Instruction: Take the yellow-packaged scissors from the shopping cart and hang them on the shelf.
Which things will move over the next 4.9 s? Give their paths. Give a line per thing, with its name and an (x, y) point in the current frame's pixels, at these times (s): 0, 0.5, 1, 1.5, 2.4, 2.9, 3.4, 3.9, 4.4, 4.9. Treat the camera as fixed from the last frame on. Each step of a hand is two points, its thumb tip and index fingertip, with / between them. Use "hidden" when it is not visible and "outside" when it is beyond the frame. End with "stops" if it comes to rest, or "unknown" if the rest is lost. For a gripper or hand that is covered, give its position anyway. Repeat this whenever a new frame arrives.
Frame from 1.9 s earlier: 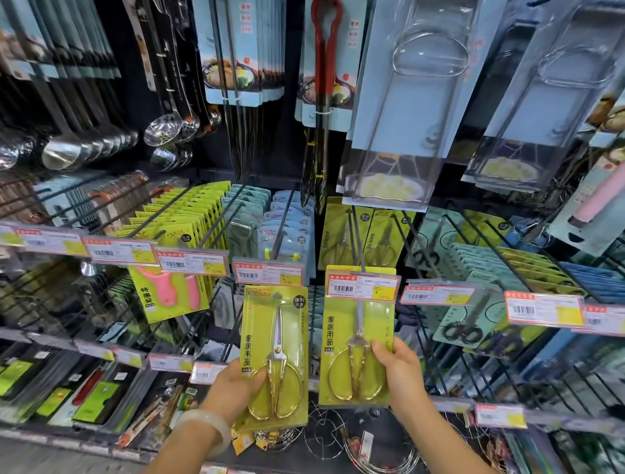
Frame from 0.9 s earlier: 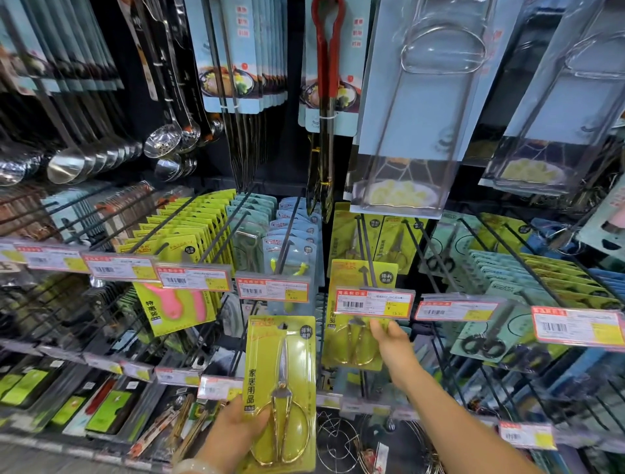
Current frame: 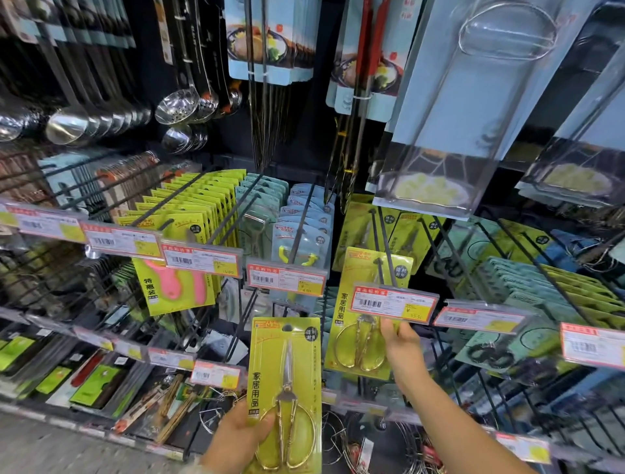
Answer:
yellow-packaged scissors: (368, 314) (365, 282) (379, 242) (379, 242) (379, 242) (379, 242) (379, 242) hidden hidden hidden
yellow-packaged scissors: (285, 396) (300, 390) (313, 385) (367, 371) (368, 352) (362, 316) (364, 267) hidden hidden hidden
right hand: (382, 321)/(392, 336) (376, 322)/(380, 326) (352, 344)/(345, 355) (383, 371)/(384, 369) (387, 347)/(384, 335) (380, 321)/(376, 317) (401, 396)/(410, 376) outside unknown

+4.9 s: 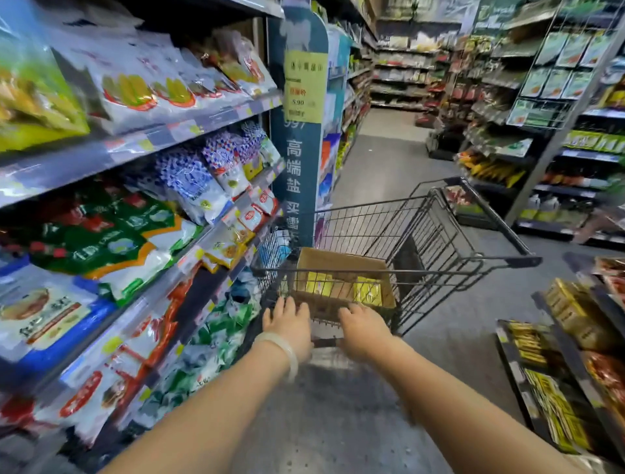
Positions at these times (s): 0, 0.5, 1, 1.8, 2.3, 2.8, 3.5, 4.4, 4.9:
yellow-packaged scissors: (318, 284) (318, 284) (318, 284) (317, 278) (311, 255) (294, 265) (295, 238) (173, 373) hidden
yellow-packaged scissors: hidden hidden hidden hidden (327, 264) (317, 294) (326, 234) (212, 303) outside
left hand: (306, 334)/(301, 294) (311, 256)/(310, 240) (319, 260)/(310, 257) (316, 273)/(310, 275) (308, 255)/(300, 258) (291, 264)/(279, 266) (293, 237)/(279, 242) (181, 372)/(174, 379) unknown
right hand: (339, 337)/(342, 317) (339, 248)/(343, 240) (344, 260)/(347, 259) (316, 288)/(319, 286) (323, 257)/(324, 258) (312, 295)/(321, 303) (329, 244)/(328, 243) (219, 314)/(209, 311) outside

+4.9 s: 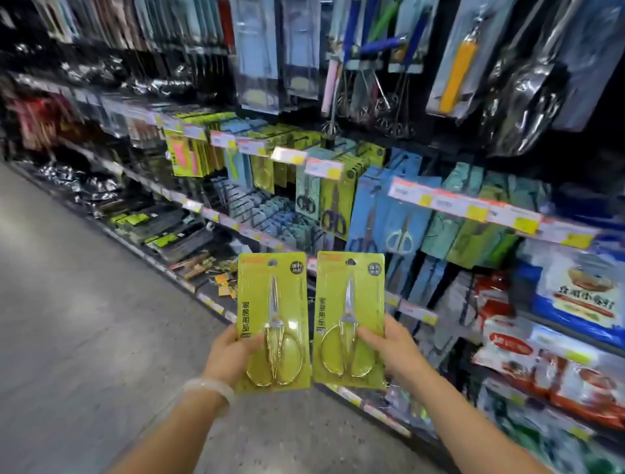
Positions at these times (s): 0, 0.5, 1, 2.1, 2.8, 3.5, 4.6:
yellow-packaged scissors: (274, 321) (220, 251) (201, 205) (187, 183) (201, 183) (223, 173) (243, 171)
yellow-packaged scissors: (350, 320) (276, 248) (255, 208) (229, 176) (252, 144) stops
left hand: (266, 338)/(266, 327) (215, 260)/(213, 256) (198, 214)/(198, 209) (181, 187)/(185, 186) (198, 192)/(201, 186) (215, 172)/(218, 174) (234, 174)/(236, 180)
right hand: (356, 328)/(356, 318) (282, 256)/(282, 249) (259, 212)/(262, 211) (234, 183)/(240, 184) (217, 186)/(220, 190) (232, 175)/(231, 172) (255, 175)/(253, 187)

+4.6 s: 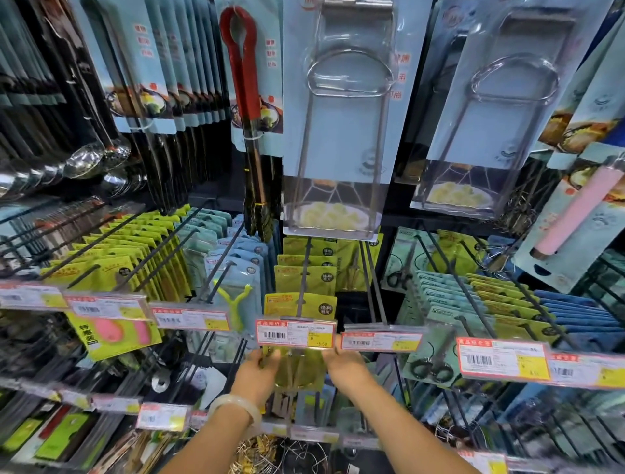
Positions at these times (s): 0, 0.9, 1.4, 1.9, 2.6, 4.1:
yellow-packaged scissors: (298, 340) (299, 327) (299, 327) (299, 327) hidden hidden
left hand: (280, 352)/(276, 353) (292, 413)/(280, 368) outside/(438, 444) outside unknown
right hand: (325, 341)/(321, 361) (321, 407)/(336, 378) outside outside unknown

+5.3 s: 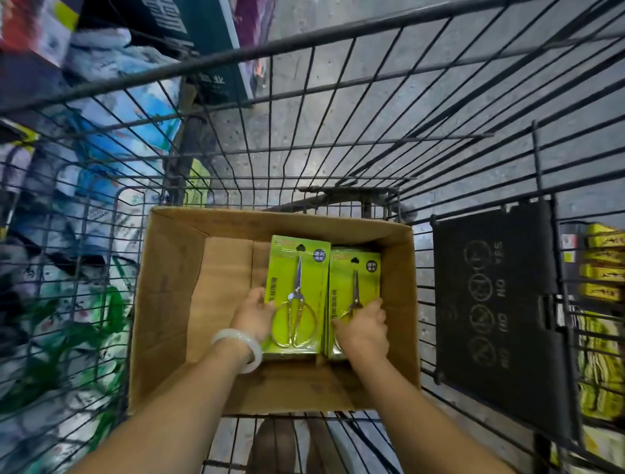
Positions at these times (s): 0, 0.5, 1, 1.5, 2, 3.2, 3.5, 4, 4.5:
yellow-packaged scissors: (296, 295) (268, 303) (189, 336) hidden hidden hidden hidden hidden hidden
yellow-packaged scissors: (354, 301) (335, 312) (305, 318) outside hidden hidden hidden hidden hidden
left hand: (272, 302)/(278, 298) (266, 301)/(255, 297) (208, 325)/(193, 308) outside unknown
right hand: (337, 314)/(381, 296) (329, 320)/(367, 313) (306, 315)/(330, 291) outside unknown

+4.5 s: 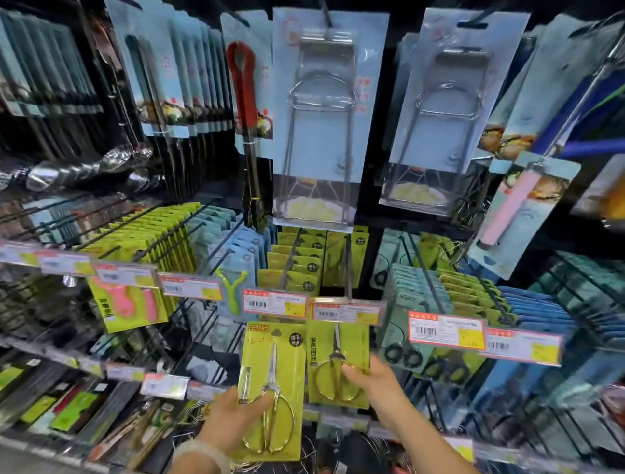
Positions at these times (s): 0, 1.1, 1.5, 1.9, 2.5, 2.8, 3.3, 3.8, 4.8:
yellow-packaged scissors: (270, 391) (286, 388) (312, 387) (336, 381) (341, 358) (343, 347) (342, 350) (345, 353) (339, 312)
yellow-packaged scissors: (339, 353) (347, 311) (348, 265) stops
left hand: (278, 388)/(246, 374) (289, 385)/(264, 371) (322, 391)/(295, 376) (349, 379)/(310, 363) (341, 358)/(326, 341) (344, 345)/(310, 333) (339, 351)/(303, 337) (348, 356)/(308, 344) unknown
right hand: (340, 364)/(343, 353) (346, 324)/(352, 322) (342, 336)/(330, 359) (354, 365)/(366, 381) (361, 338)/(375, 358) (362, 332)/(379, 348) (358, 336)/(372, 352) (362, 339)/(366, 350) unknown

